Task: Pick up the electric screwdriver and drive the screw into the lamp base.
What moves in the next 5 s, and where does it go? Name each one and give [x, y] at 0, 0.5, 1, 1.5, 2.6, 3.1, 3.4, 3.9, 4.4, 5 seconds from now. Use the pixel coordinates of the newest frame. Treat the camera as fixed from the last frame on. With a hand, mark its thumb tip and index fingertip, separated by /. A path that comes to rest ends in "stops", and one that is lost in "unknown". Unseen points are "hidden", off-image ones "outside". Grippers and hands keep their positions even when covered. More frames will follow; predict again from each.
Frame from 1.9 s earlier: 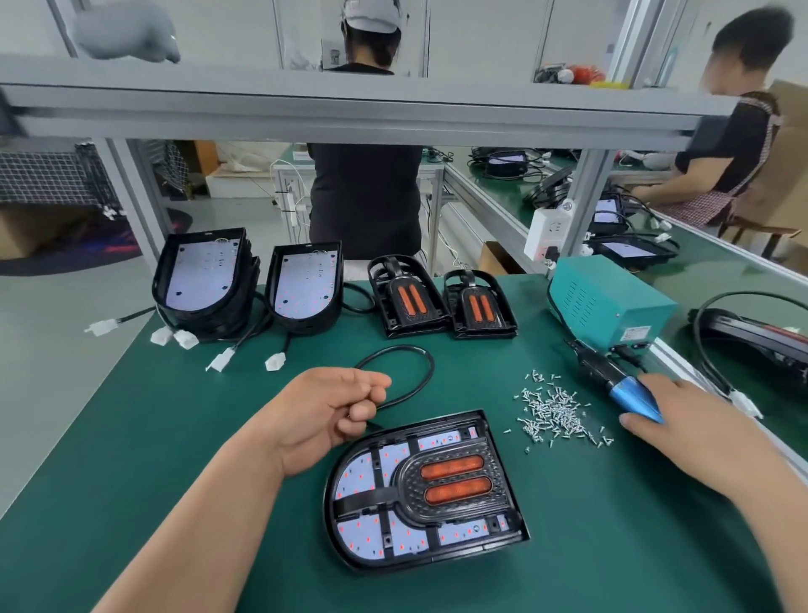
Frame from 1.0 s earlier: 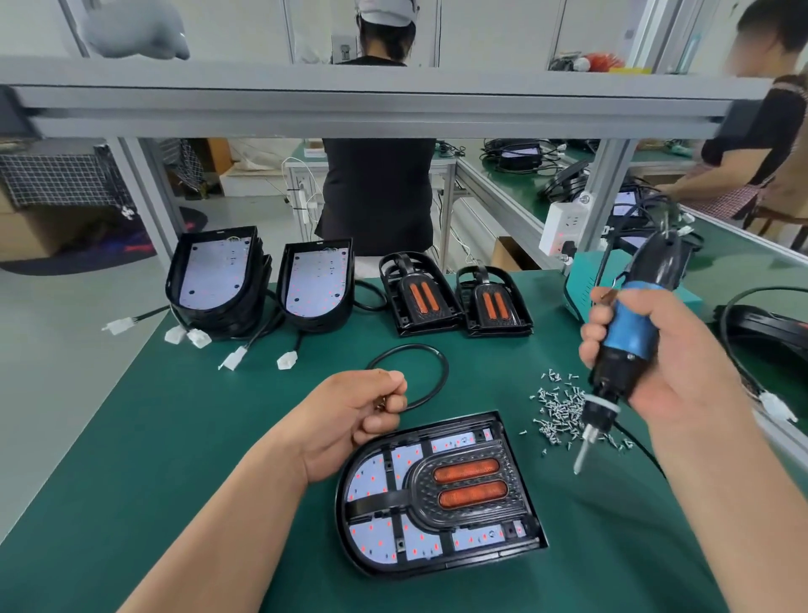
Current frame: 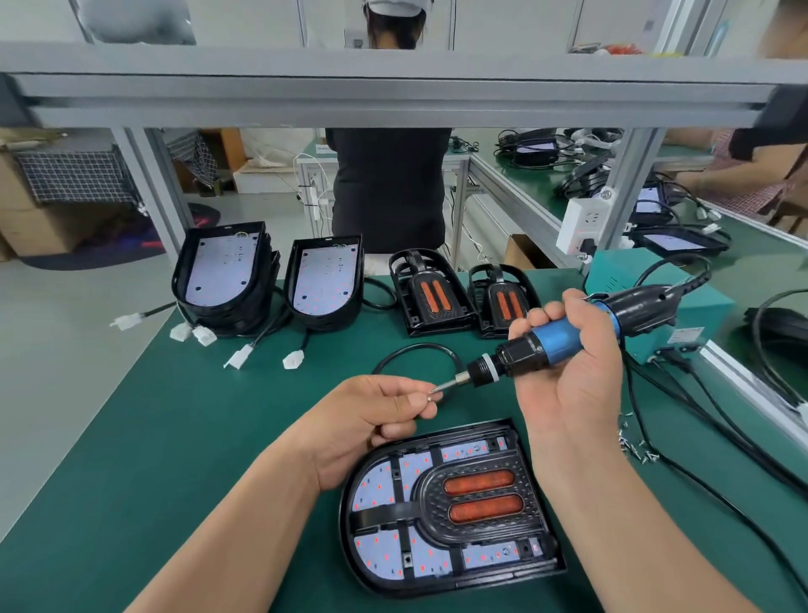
blue and black electric screwdriver: [561, 340] [560, 339] [562, 341] [559, 344] [592, 343] [632, 335] [614, 341] [599, 339] [582, 336] [619, 343]
small silver screw: [429, 394] [429, 399] [431, 403] [429, 402] [454, 395] [501, 428] [500, 433] [493, 438] [491, 440] hidden
left hand: [424, 406]/[438, 403] [423, 408]/[433, 398] [428, 417]/[434, 404] [429, 417]/[430, 399] [425, 404]/[434, 413] [448, 439]/[448, 436] [447, 436]/[448, 437] [440, 440]/[437, 446] [441, 441]/[436, 450] [450, 437]/[444, 446]
right hand: [555, 301]/[562, 298] [553, 306]/[563, 296] [552, 307]/[563, 299] [547, 310]/[562, 305] [593, 298]/[595, 306] [619, 293]/[621, 275] [592, 303]/[592, 282] [556, 321]/[559, 290] [535, 327]/[552, 309] [597, 300]/[608, 278]

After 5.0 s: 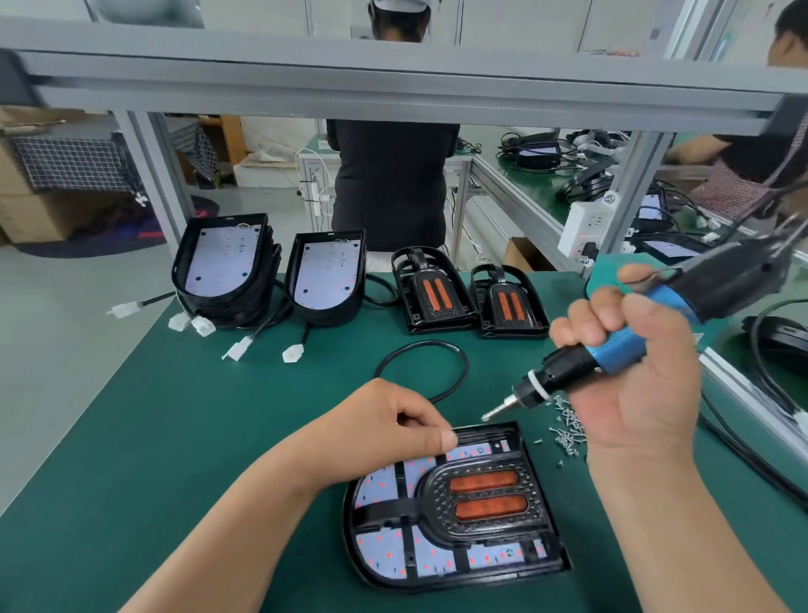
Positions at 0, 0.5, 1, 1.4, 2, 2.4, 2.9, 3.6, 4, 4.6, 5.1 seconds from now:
blue and black electric screwdriver: [625, 344] [588, 351] [582, 351] [581, 346] [574, 347] [572, 347] [570, 347] [566, 348] [551, 356] [516, 368] [507, 372]
small silver screw: hidden hidden hidden [437, 403] [435, 406] [435, 406] [434, 407] [435, 405] [417, 452] [402, 474] [391, 480]
left hand: [451, 434]/[444, 443] [417, 393]/[427, 401] [428, 387]/[436, 405] [430, 418]/[445, 407] [428, 417]/[444, 403] [429, 416]/[442, 403] [430, 418]/[442, 404] [429, 411]/[441, 400] [403, 443]/[423, 439] [400, 453]/[420, 442] [398, 454]/[419, 443]
right hand: [604, 300]/[616, 279] [582, 308]/[590, 298] [580, 306]/[584, 300] [585, 301]/[592, 297] [575, 303]/[583, 299] [570, 304]/[579, 299] [569, 302]/[579, 301] [584, 299]/[571, 309] [548, 302]/[547, 299] [494, 337]/[497, 317] [463, 362]/[470, 341]

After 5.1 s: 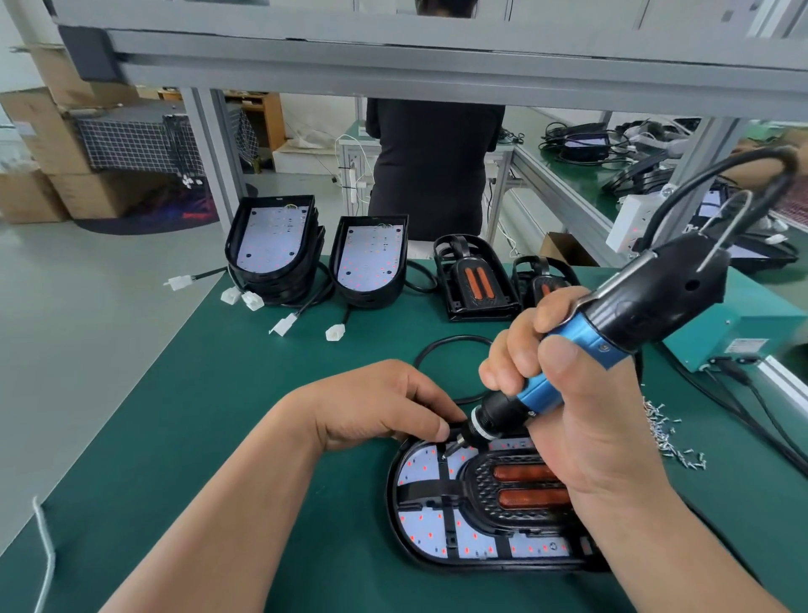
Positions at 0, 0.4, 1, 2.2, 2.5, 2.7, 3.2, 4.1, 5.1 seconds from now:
black lamp with orange reflectors: [495, 498] [495, 503] [499, 503] [499, 503] [499, 503] [499, 503] [499, 503] [499, 503] [483, 459]
blue and black electric screwdriver: [571, 356] [580, 361] [618, 348] [631, 343] [627, 343] [626, 344] [622, 343] [608, 341] [581, 362]
small silver screw: hidden hidden hidden hidden [466, 397] [467, 399] [467, 399] [461, 395] [452, 478]
left hand: [439, 435]/[458, 427] [444, 435]/[463, 429] [444, 374]/[460, 375] [462, 399]/[468, 390] [463, 405]/[473, 394] [467, 406]/[473, 395] [469, 409]/[472, 396] [461, 405]/[467, 387] [458, 413]/[448, 420]
right hand: [529, 342]/[529, 325] [540, 354]/[540, 315] [615, 303]/[618, 290] [634, 297]/[640, 292] [632, 298]/[638, 291] [631, 297]/[637, 292] [626, 296]/[633, 295] [607, 307]/[615, 301] [564, 326]/[566, 304]

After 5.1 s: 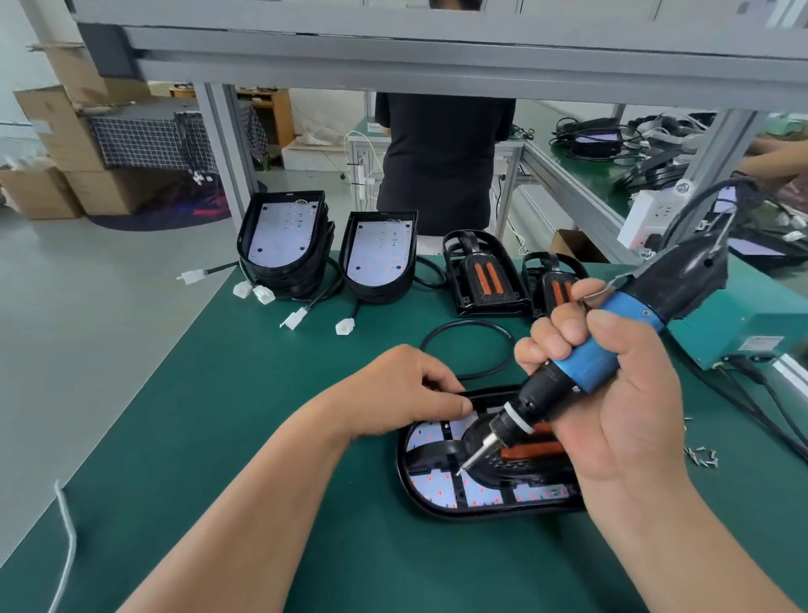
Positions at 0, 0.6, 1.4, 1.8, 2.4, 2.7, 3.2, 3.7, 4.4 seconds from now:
blue and black electric screwdriver: [593, 356] [590, 360] [580, 370] [594, 368] [643, 344] [641, 345] [637, 345] [637, 345] [649, 342]
small silver screw: [461, 471] [465, 487] [463, 500] [464, 506] stops
left hand: [468, 406]/[457, 414] [468, 405]/[460, 413] [472, 411]/[459, 419] [476, 410]/[468, 413] [399, 343]/[411, 325] [401, 337]/[414, 327] [402, 349]/[416, 331] [379, 319]/[392, 313] [452, 354]/[473, 357]
right hand: [577, 319]/[579, 298] [559, 338]/[557, 305] [512, 392]/[528, 356] [564, 358]/[540, 322] [639, 300]/[644, 286] [634, 302]/[641, 285] [631, 303]/[638, 285] [630, 306]/[636, 286] [641, 303]/[649, 289]

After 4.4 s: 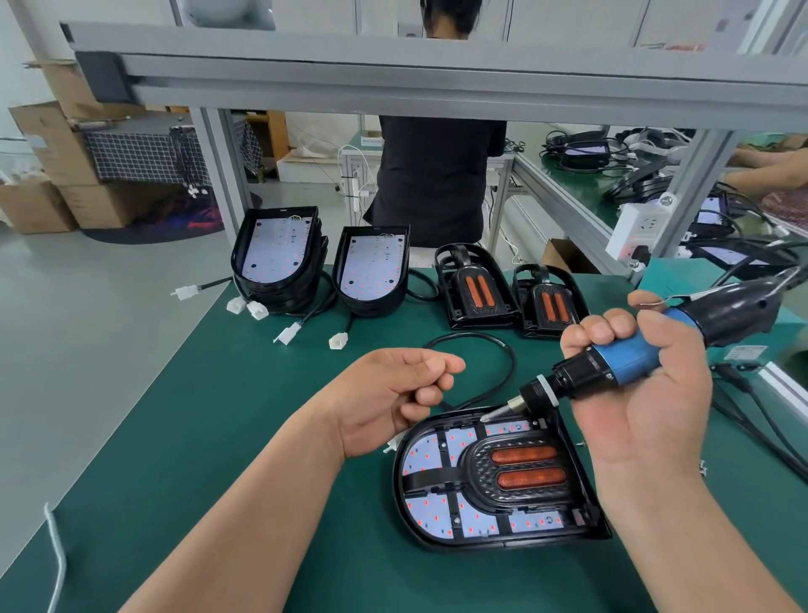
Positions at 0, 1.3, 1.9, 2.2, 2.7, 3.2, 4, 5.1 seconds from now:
blue and black electric screwdriver: [633, 355] [619, 346] [616, 346] [613, 348] [617, 346] [608, 347] [679, 337] [748, 419]
small silver screw: hidden [469, 391] [468, 393] [468, 393] [470, 391] [471, 393] [511, 380] [582, 517]
left hand: [443, 368]/[463, 372] [458, 393]/[472, 387] [461, 395]/[472, 388] [463, 397]/[475, 387] [463, 394]/[474, 384] [464, 394]/[474, 386] [476, 424]/[473, 413] [484, 430]/[479, 419]
right hand: [624, 317]/[631, 304] [660, 300]/[632, 309] [654, 301]/[628, 308] [655, 299]/[628, 306] [657, 297]/[633, 304] [617, 313]/[616, 314] [688, 294]/[677, 302] [726, 374]/[733, 357]

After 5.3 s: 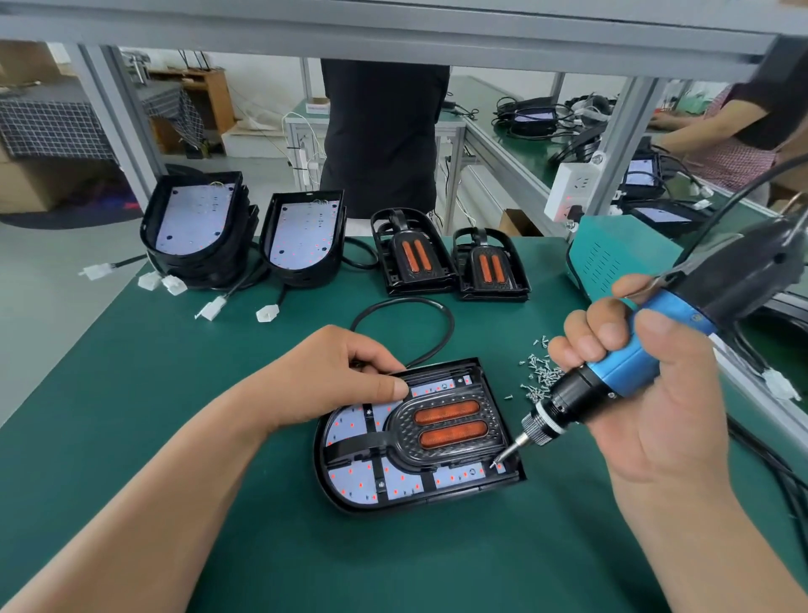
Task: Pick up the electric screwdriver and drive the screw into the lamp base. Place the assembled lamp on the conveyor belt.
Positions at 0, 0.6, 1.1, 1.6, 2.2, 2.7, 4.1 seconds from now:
black lamp with orange reflectors: [420, 435] [420, 433] [421, 432] [416, 432] [412, 433] [412, 431] [387, 341]
blue and black electric screwdriver: [639, 354] [645, 369] [650, 372] [746, 325] [676, 348] [651, 362] [665, 374]
left hand: [405, 387]/[406, 380] [406, 386]/[396, 390] [408, 382]/[400, 385] [406, 379]/[399, 382] [406, 380]/[396, 385] [397, 351]/[398, 369] [355, 317]/[336, 347]
right hand: [616, 324]/[621, 299] [615, 340]/[594, 320] [597, 356]/[586, 329] outside/[727, 270] [634, 349]/[660, 354] [626, 372]/[660, 379] [436, 368]/[431, 359]

